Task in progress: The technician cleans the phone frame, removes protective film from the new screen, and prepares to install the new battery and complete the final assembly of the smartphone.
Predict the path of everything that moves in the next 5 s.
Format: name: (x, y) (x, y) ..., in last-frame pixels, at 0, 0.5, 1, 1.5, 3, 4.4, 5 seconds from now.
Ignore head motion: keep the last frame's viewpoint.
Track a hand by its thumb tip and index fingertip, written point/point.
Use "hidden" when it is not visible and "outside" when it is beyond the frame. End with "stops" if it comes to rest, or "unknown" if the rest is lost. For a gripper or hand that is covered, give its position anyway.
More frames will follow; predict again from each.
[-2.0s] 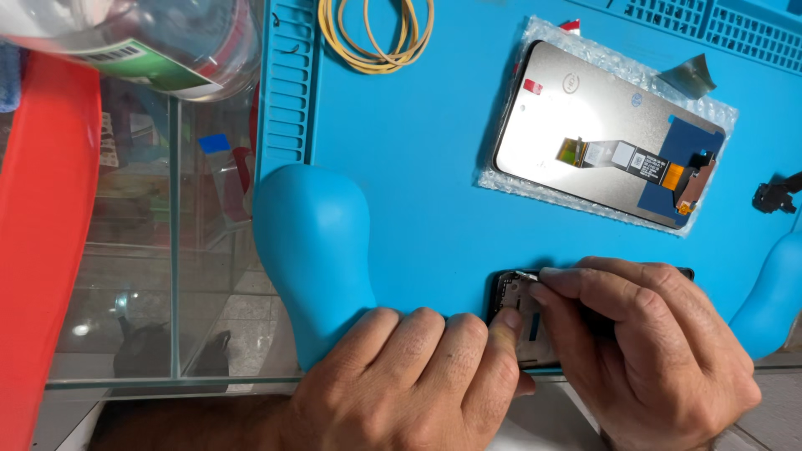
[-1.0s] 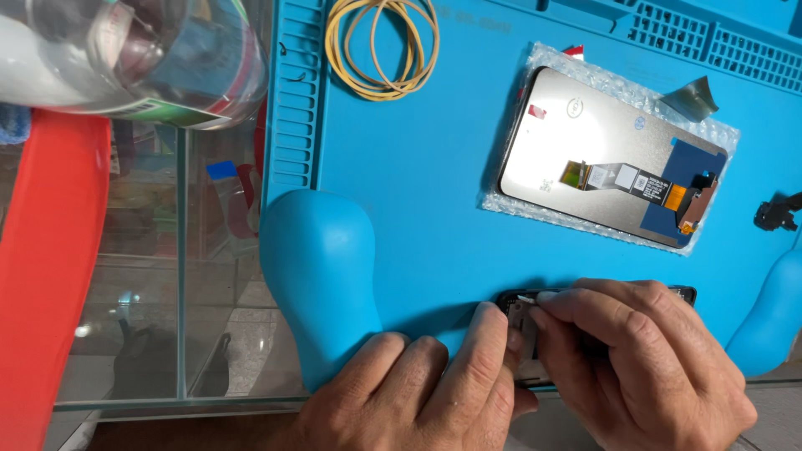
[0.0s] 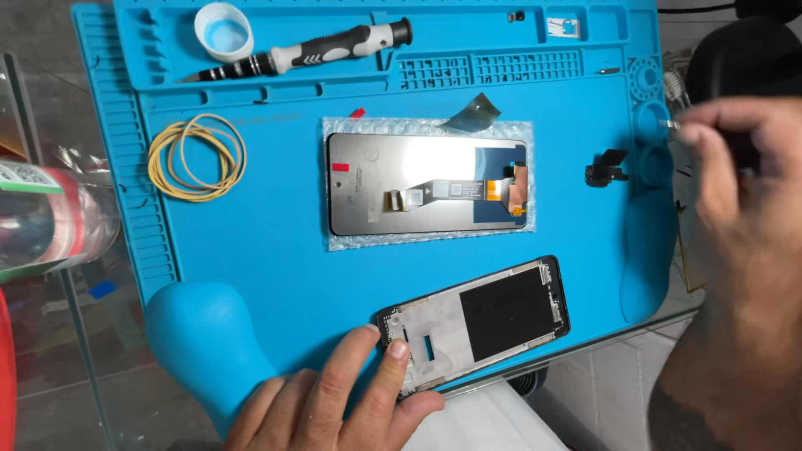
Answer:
phone frame with black pad: (470, 328) (477, 326) (479, 324) (477, 325) (422, 342) stops
small metal screwdriver bit: (672, 124) (619, 34) (609, 37) hidden hidden hidden hidden
thin pointed screwdriver bit: (609, 71) (609, 71) (609, 65) (609, 65) (399, 320) (392, 325) (389, 330)
left hand: (446, 409)/(400, 357) (453, 401)/(406, 356) (455, 404)/(408, 355) (454, 407)/(409, 356) (383, 378)/(371, 400) (375, 372)/(365, 418) (377, 382)/(369, 418)
right hand: (693, 130)/(690, 125) (646, 26)/(632, 16) (620, 84)/(631, 67) (627, 85)/(624, 64) (401, 330)/(409, 318) (395, 330)/(402, 326) (391, 345)/(396, 330)

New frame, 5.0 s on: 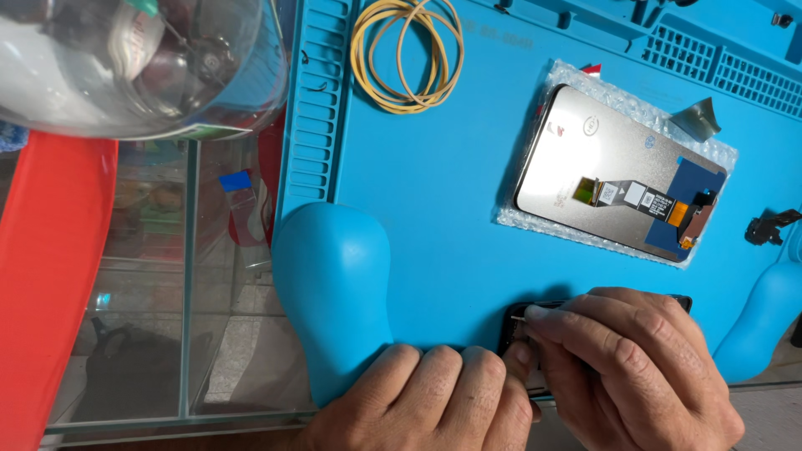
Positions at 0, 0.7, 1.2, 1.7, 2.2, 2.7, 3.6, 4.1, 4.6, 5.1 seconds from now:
phone frame with black pad: (594, 351) (607, 343) (613, 343) (611, 343) (609, 343) (608, 344) stops
thin pointed screwdriver bit: (520, 319) (527, 326) (524, 317) (523, 318) (524, 314) (524, 314) (526, 311) (528, 311) stops
left hand: (528, 382)/(491, 413) (554, 392)/(494, 405) (574, 417)/(511, 383) (573, 419)/(506, 391) (574, 411)/(496, 399) (569, 410)/(500, 394) (567, 408)/(490, 409) (543, 387)/(491, 412) (540, 379)/(497, 398) (548, 392)/(492, 409)

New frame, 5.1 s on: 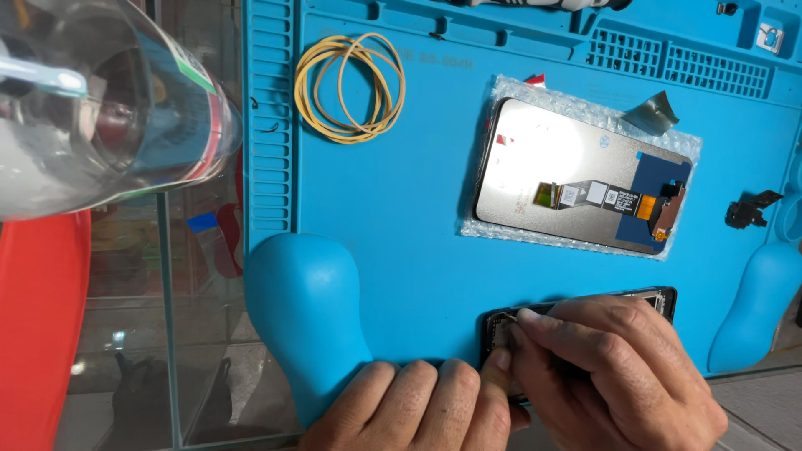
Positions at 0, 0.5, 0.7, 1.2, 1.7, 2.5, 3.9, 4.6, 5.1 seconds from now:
phone frame with black pad: (576, 346) (577, 347) (576, 346) (574, 346) (574, 346) (574, 344) (604, 349) (615, 361) (569, 361)
thin pointed screwdriver bit: (510, 317) (504, 317) (513, 316) (510, 315) (505, 315) (493, 324) (659, 311) (616, 331) (514, 323)
left hand: (526, 397)/(477, 417) (515, 377)/(472, 425) (517, 375)/(483, 401) (515, 377)/(488, 387) (518, 382)/(486, 391) (509, 382)/(466, 436) (537, 444)/(503, 373) outside/(522, 357) (539, 440)/(491, 381)
right hand: (504, 337)/(524, 334) (508, 327)/(517, 331) (513, 321)/(533, 333) (520, 317)/(529, 327) (517, 316)/(526, 321) (515, 352)/(504, 323) (682, 316)/(686, 313) (627, 359)/(645, 340) (545, 367)/(525, 331)

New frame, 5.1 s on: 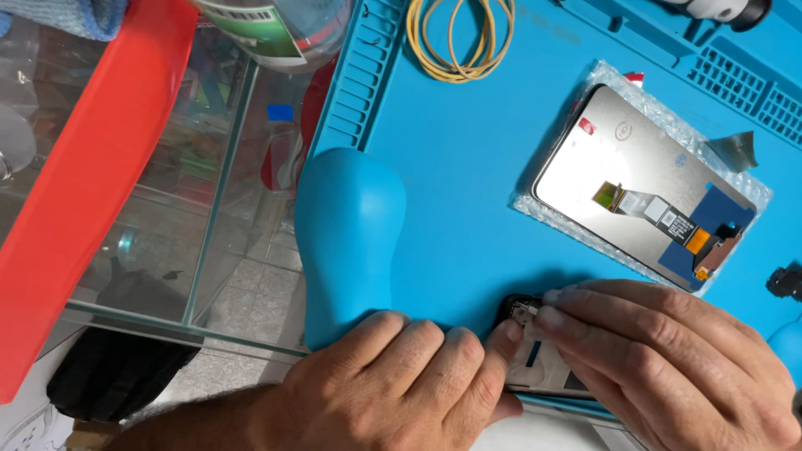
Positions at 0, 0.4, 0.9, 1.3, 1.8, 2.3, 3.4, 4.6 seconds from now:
phone frame with black pad: (579, 356) (573, 348) (576, 343) stops
left hand: (530, 420)/(492, 357) (525, 420)/(492, 359) (530, 419)/(496, 343) (534, 412)/(485, 346) (534, 404)/(467, 351) (531, 394)/(470, 346) (520, 386)/(477, 353) (524, 394)/(476, 346)
right hand: (550, 359)/(541, 319) (549, 354)/(543, 313) (554, 355)/(545, 308) (553, 355)/(541, 307) (549, 350)/(537, 306) (546, 341)/(536, 304) (541, 339)/(539, 307) (536, 342)/(542, 309)

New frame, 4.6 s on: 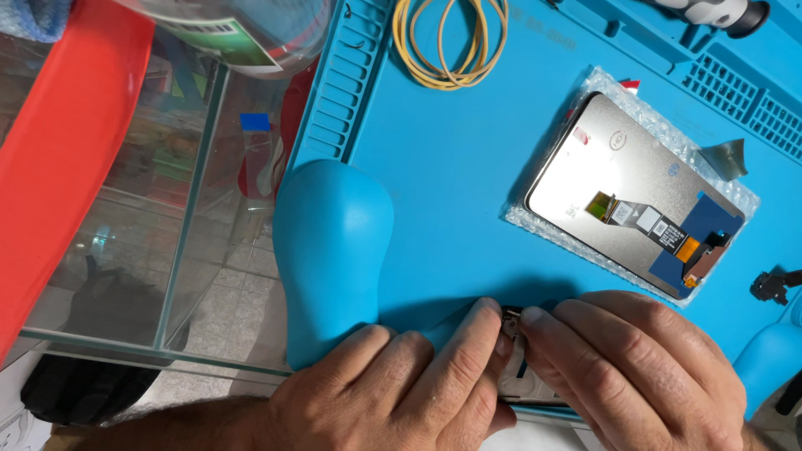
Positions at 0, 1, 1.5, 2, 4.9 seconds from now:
thin pointed screwdriver bit: (514, 314) (510, 316) (509, 315) (508, 316) (768, 319)
left hand: (517, 421)/(467, 366) (518, 423)/(468, 370) (502, 413)/(461, 376) (508, 417)/(466, 374) unknown
right hand: (528, 359)/(534, 325) (544, 371)/(530, 324) (522, 357)/(527, 322) (541, 368)/(526, 320) (757, 335)/(770, 323)

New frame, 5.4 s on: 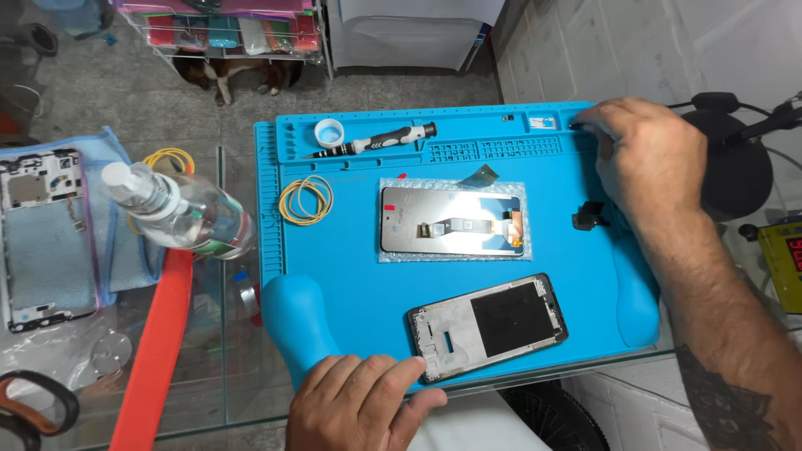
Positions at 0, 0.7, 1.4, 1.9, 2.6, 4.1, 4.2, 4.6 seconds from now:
protective film piece with red tab: (390, 207) (390, 207) (390, 207) (389, 210) (388, 216) outside hidden hidden
left hand: (448, 404)/(416, 374) outside (387, 246)/(385, 228) (390, 214)/(392, 215) (363, 215)/(384, 223) outside outside (435, 276)/(436, 227)
right hand: (611, 143)/(586, 125) (627, 436)/(615, 433) (592, 302)/(631, 293) (483, 183)/(487, 181) (469, 213)/(467, 193) unknown

